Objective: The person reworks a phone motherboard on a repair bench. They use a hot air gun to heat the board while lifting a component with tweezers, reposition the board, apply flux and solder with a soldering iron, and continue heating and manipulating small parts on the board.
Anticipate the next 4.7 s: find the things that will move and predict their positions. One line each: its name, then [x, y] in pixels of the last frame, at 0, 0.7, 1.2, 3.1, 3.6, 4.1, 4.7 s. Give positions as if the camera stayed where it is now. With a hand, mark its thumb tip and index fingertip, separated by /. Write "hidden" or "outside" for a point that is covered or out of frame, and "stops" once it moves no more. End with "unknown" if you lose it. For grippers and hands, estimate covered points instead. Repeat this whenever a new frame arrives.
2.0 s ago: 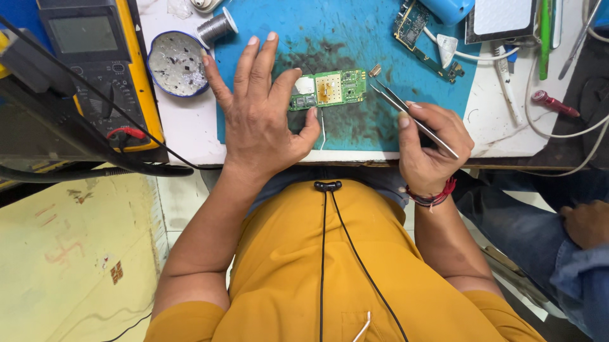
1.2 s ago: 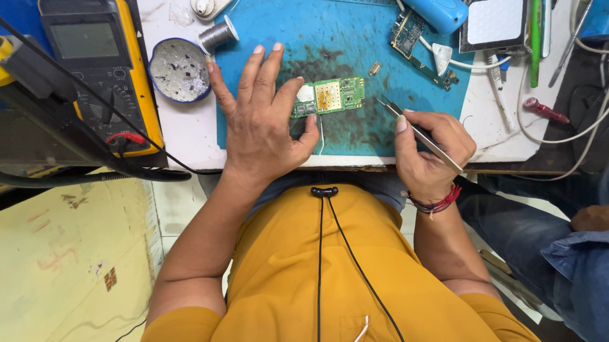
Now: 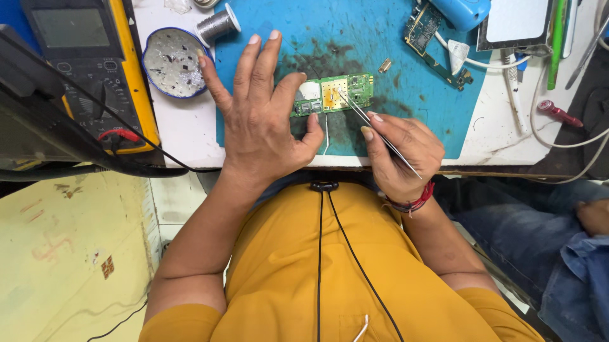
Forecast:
metal tweezers: [379, 133] [426, 124] [417, 128] [424, 128] [424, 128] [426, 129] [410, 134]
right hand: [368, 127]/[374, 116] [422, 124]/[432, 111] [411, 123]/[422, 116] [415, 117]/[424, 112] [416, 116]/[424, 110] [417, 119]/[424, 114] [400, 128]/[406, 119]

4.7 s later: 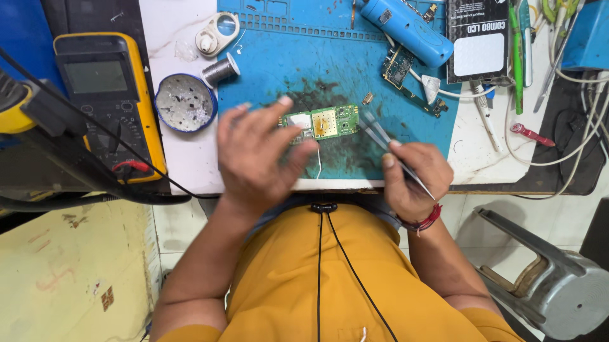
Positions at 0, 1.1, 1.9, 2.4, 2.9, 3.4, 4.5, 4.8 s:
green phone motherboard: [320, 123] [322, 125] [320, 115] [316, 109] stops
metal tweezers: [399, 158] [397, 156] [364, 128] [384, 146] [392, 150] [392, 153] [386, 153] [385, 150]
left hand: [316, 138]/[298, 120] [313, 136]/[301, 107] [311, 139]/[303, 131] [323, 139]/[301, 119] [335, 144]/[290, 94] [340, 168]/[314, 117] [346, 177]/[310, 122] [314, 136]/[299, 138]
right hand: [389, 153]/[394, 144] [385, 144]/[395, 138] [348, 138]/[351, 115] [373, 139]/[377, 134] [381, 140]/[385, 135] [370, 135]/[374, 127] [366, 139]/[370, 133] [367, 135]/[373, 129]

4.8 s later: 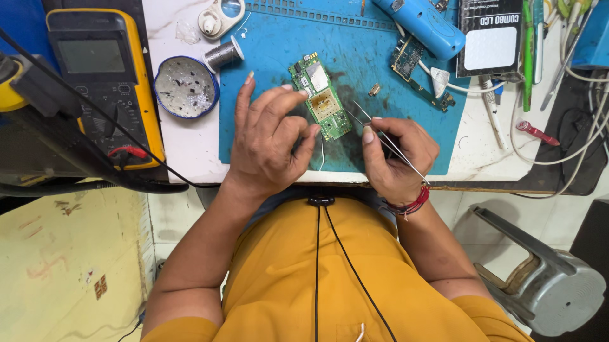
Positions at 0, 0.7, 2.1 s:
left hand: [316, 128]/[301, 130] [294, 125]/[298, 130] [298, 135]/[302, 131]

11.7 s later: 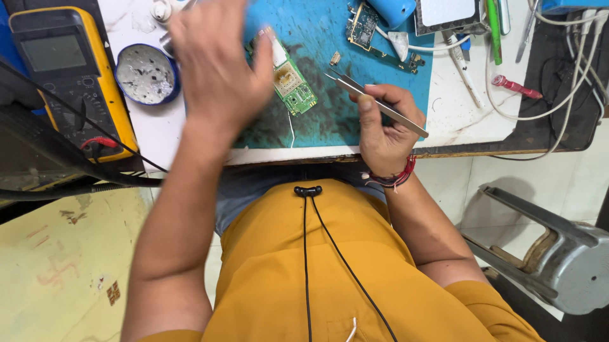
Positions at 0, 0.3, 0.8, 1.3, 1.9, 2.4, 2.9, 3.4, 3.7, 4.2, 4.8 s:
green phone motherboard: [283, 72] [285, 74] [302, 85] stops
metal tweezers: [378, 104] [375, 103] [378, 112] [377, 119] [379, 119] [303, 158] [66, 265] [81, 270] [241, 117] [275, 105] [287, 109]
soldering iron: hidden hidden hidden hidden hidden hidden hidden [364, 32] [428, 126] [380, 145] [387, 150]
left hand: [268, 41]/[245, 0] [308, 102]/[263, 29] [321, 130]/[284, 39] [318, 128]/[282, 43] [316, 128]/[283, 44] [275, 153]/[275, 133] [128, 227]/[106, 215] [125, 251]/[111, 229] [279, 116]/[271, 106] [302, 103]/[298, 101] [313, 106]/[304, 104]
right hand: [367, 96]/[371, 88] [359, 95]/[366, 80] [356, 104]/[363, 100] [355, 108]/[362, 106] [358, 108]/[367, 104] [282, 157]/[274, 141] unknown

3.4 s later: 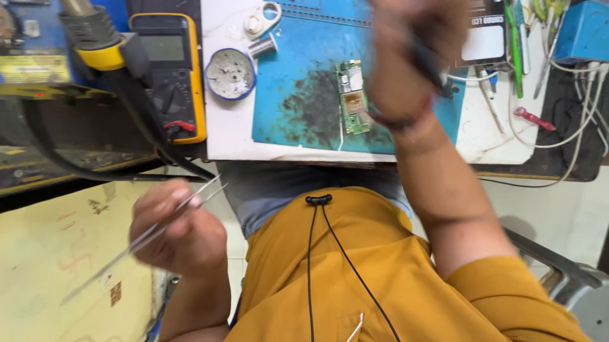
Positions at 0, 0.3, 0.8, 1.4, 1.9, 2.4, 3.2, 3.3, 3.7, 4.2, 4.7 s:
metal tweezers: [145, 237] [290, 123] [318, 118] [330, 122] stops
soldering iron: [422, 57] [452, 149] [409, 162] [414, 167] [409, 181] [410, 181] [405, 183] [403, 183] [404, 183] [414, 173] [432, 148]
left hand: [185, 225]/[173, 205] [323, 126]/[318, 116] [342, 119]/[339, 116] [353, 121]/[346, 118] stops
right hand: outside [451, 137]/[461, 132] [393, 144]/[400, 144] [404, 150]/[407, 152] [390, 157]/[396, 157] [390, 160]/[398, 157] [385, 162]/[392, 159] [384, 161]/[390, 159] [385, 162]/[391, 160] [398, 152]/[405, 147] [419, 131]/[422, 121]

